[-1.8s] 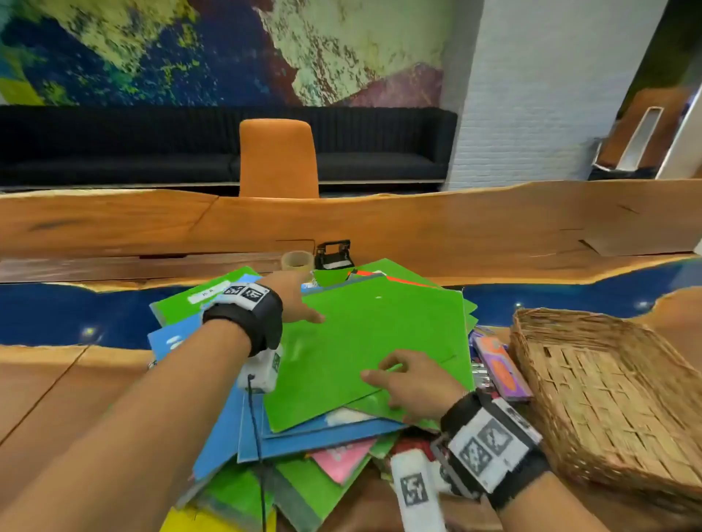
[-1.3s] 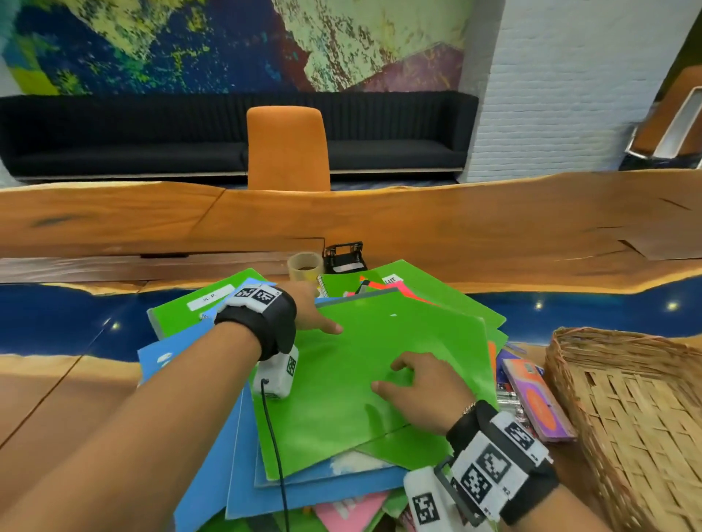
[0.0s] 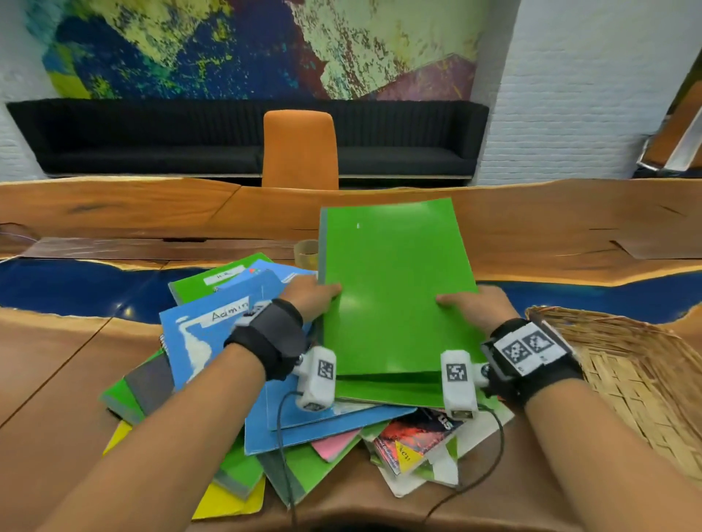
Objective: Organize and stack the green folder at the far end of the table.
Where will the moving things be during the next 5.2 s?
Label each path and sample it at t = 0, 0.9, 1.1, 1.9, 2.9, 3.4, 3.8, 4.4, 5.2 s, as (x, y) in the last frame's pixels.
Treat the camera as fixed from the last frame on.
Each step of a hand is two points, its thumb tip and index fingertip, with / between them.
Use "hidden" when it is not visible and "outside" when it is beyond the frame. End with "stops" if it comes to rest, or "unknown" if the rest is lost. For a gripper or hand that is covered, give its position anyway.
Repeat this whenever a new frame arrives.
stack of green folders: (397, 291) (408, 301) (407, 303) (395, 245) (391, 233) (390, 239) (387, 293) (373, 321) (372, 268)
blue folders with worn white patch: (313, 422) (313, 422) (313, 422) (313, 422) (313, 422) (313, 422) (332, 396) (339, 410) (342, 364)
left hand: (342, 283)/(335, 291) (336, 285)/(352, 283) (329, 290)/(325, 270) (332, 225)/(329, 223) (338, 255)/(331, 245) (322, 249)/(332, 250) (284, 331)/(246, 297) (294, 337)/(263, 328) (287, 285)/(290, 284)
right hand: (437, 298)/(447, 299) (447, 306)/(455, 305) (446, 303)/(456, 300) (441, 267)/(442, 255) (438, 261)/(451, 241) (438, 267)/(437, 255) (430, 309)/(435, 294) (418, 328)/(414, 326) (423, 289)/(417, 274)

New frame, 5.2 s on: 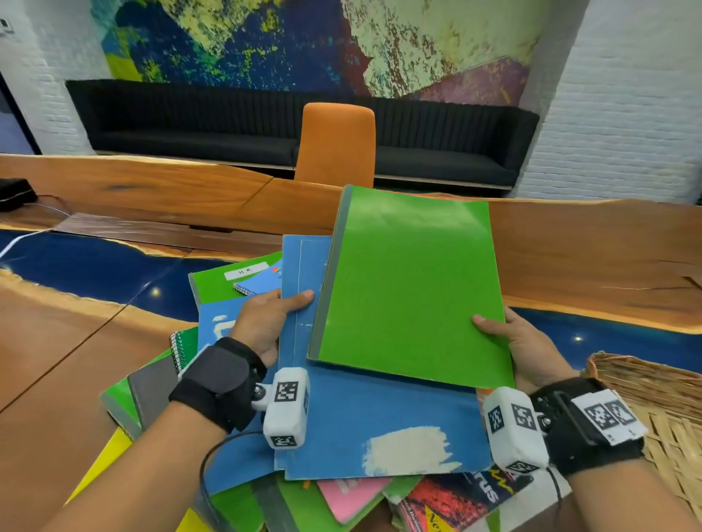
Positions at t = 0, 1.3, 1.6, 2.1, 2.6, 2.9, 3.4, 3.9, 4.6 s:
stack of green folders: (411, 287) (391, 362) (368, 361) (352, 272) (377, 249) (367, 248) (365, 253) (389, 240) (354, 214)
blue folders with worn white patch: (367, 400) (391, 488) (376, 488) (366, 417) hidden hidden hidden hidden hidden
blue folder labelled Admin: (225, 335) (263, 365) (265, 346) (234, 173) hidden hidden hidden hidden hidden
left hand: (312, 297)/(316, 295) (242, 311)/(207, 297) (297, 312)/(281, 309) (288, 230)/(276, 207) (321, 267)/(301, 238) (321, 301)/(308, 277) (308, 253)/(309, 244) (336, 244)/(333, 238) (324, 218)/(308, 220)
right hand: (473, 320)/(465, 300) (435, 344)/(442, 336) (419, 342)/(417, 338) (409, 264)/(414, 252) (429, 292)/(434, 266) (422, 306)/(430, 280) (428, 274)/(442, 249) (472, 244)/(469, 260) (457, 288)/(468, 297)

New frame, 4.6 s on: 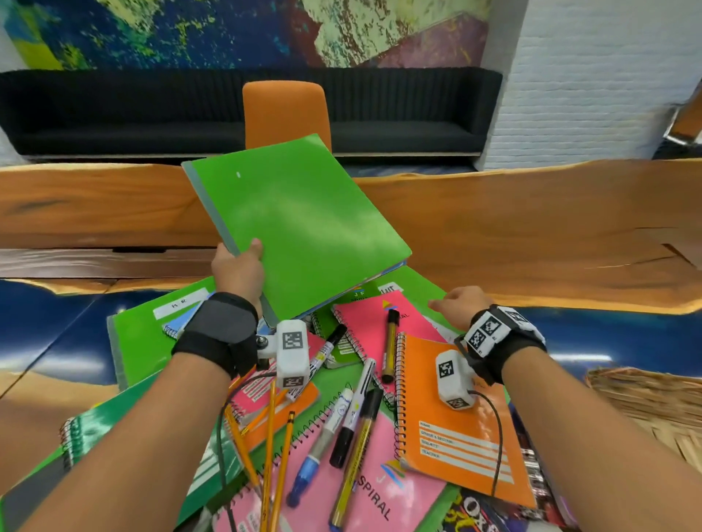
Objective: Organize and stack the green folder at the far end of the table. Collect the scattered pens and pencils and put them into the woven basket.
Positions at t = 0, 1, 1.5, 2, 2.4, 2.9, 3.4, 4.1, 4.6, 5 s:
stack of green folders: (298, 225) (452, 248) (494, 259) (508, 269) (502, 282) stops
gold marker with black cap: (391, 343) (391, 343) (391, 343) (391, 343) (391, 343) (391, 343) (394, 354) (366, 315) (621, 366) (696, 439)
woven basket: (653, 411) (653, 411) (653, 411) (653, 411) (653, 411) (653, 411) (653, 411) (653, 411) (653, 411) outside
right hand: (428, 300)/(442, 306) (498, 263)/(503, 259) (553, 276)/(556, 277) (588, 281)/(592, 284) (490, 286)/(485, 288) (421, 326)/(448, 341) (394, 337)/(415, 354) (367, 326)/(389, 351) (611, 393)/(585, 350) (684, 461)/(646, 424)

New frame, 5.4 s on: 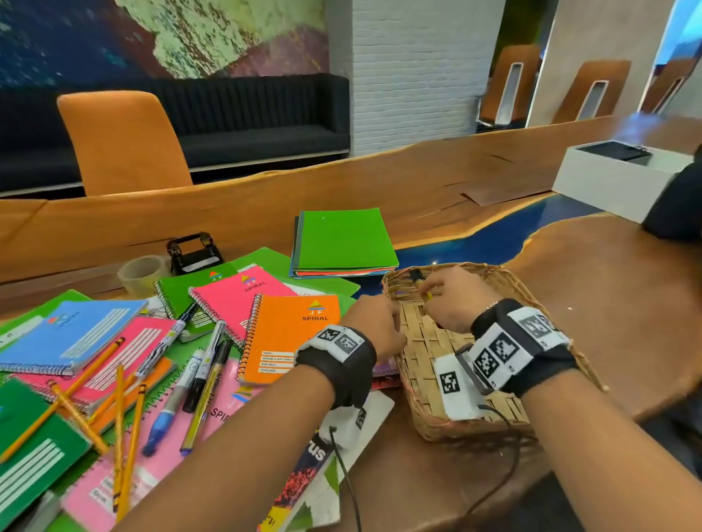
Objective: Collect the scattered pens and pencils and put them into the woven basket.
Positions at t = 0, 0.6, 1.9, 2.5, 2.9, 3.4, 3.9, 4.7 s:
gold marker with black cap: (423, 291) (415, 290) (382, 352) stops
white marker with blue cap: (172, 403) (172, 403) (161, 404) (162, 333) (350, 297) (409, 328) (408, 347) (408, 347)
gold marker with black cap and blue end: (205, 397) (205, 397) (205, 397) (205, 397) (205, 397) (205, 397) (205, 397) (220, 337)
woven basket: (490, 346) (473, 342) (462, 327) stops
left hand: (397, 332)/(395, 337) (385, 328)/(385, 330) (169, 380)/(175, 368) (199, 325)/(184, 333) (274, 345)/(278, 329) (278, 330)/(279, 322) (196, 383)/(168, 386) (223, 390)/(231, 397)
right hand: (432, 305)/(416, 293) (428, 303)/(409, 296) (217, 329)/(231, 333) (203, 346)/(208, 338) (366, 311)/(348, 304) (394, 332)/(403, 333) (277, 350)/(275, 339) (212, 359)/(232, 359)

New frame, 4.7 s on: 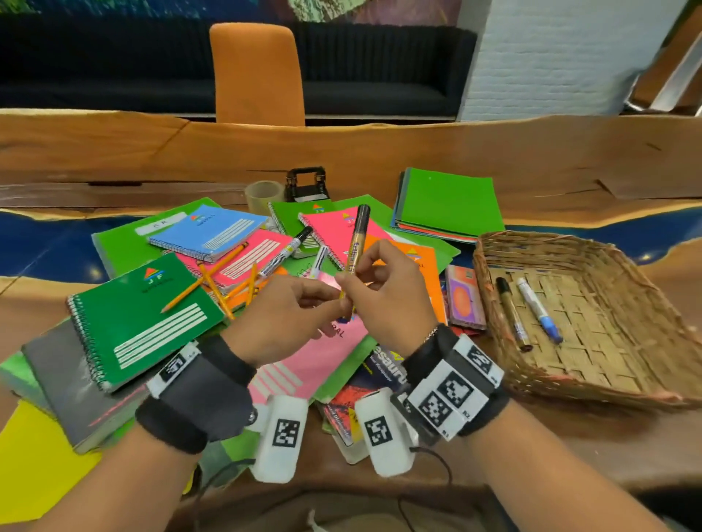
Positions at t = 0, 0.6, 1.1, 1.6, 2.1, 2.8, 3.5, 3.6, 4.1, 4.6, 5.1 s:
gold marker with black cap and blue end: (354, 252) (534, 262) (537, 298) (546, 340) stops
white marker with black cap: (317, 264) (321, 262) (323, 261) (317, 250) (316, 235) (517, 242) (535, 320) (538, 332) stops
slim white marker with black cap: (285, 252) (285, 252) (285, 252) (285, 252) (285, 252) (285, 252) (301, 238) (303, 236) (297, 233) (413, 224) (552, 257)
left hand: (346, 300)/(351, 309) (347, 265)/(353, 250) (312, 276)/(308, 288) (325, 259)/(328, 248) (291, 266)/(302, 260) (380, 272)/(390, 263) (317, 236)/(322, 235) (293, 245)/(301, 244) (289, 249)/(291, 231) (401, 253)/(400, 241) (435, 284)/(443, 270)
right hand: (341, 271)/(359, 275) (507, 281)/(511, 305) (508, 292)/(516, 298) (390, 268)/(392, 262) (332, 274)/(321, 275) (487, 267)/(503, 271) (452, 282)/(462, 275) (415, 285)/(427, 267) (291, 262)/(305, 247) (416, 246)/(397, 227) (512, 283)/(519, 276)

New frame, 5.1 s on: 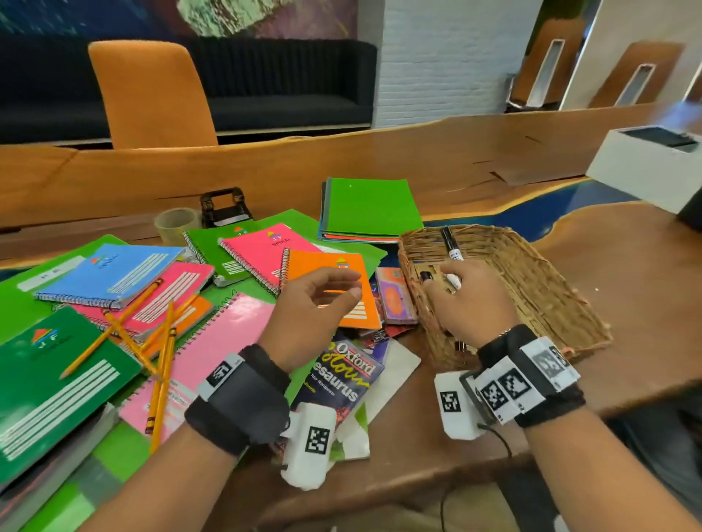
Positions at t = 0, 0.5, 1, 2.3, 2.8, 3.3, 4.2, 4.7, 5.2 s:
slim white marker with black cap: (453, 250) hidden hidden hidden (433, 308) hidden hidden hidden hidden
yellow pencil: (132, 343) (132, 343) hidden (314, 234) (483, 259) (482, 283) (479, 336) (479, 336) hidden
yellow pencil: (160, 365) (160, 365) (160, 365) (160, 365) (160, 365) (160, 365) (159, 352) (210, 300) (432, 244)
left hand: (358, 291)/(363, 277) (315, 283)/(316, 275) (156, 354)/(143, 361) (309, 306)/(311, 288) (375, 304)/(384, 292) (337, 300)/(345, 284) (155, 378)/(162, 348) (251, 320)/(247, 299) (336, 293)/(337, 286)
right hand: (428, 277)/(434, 269) (384, 280)/(389, 268) (238, 313)/(242, 296) (329, 277)/(313, 280) (472, 280)/(482, 291) (424, 283)/(412, 271) (225, 328)/(227, 305) (241, 293)/(242, 293) (424, 271)/(431, 282)

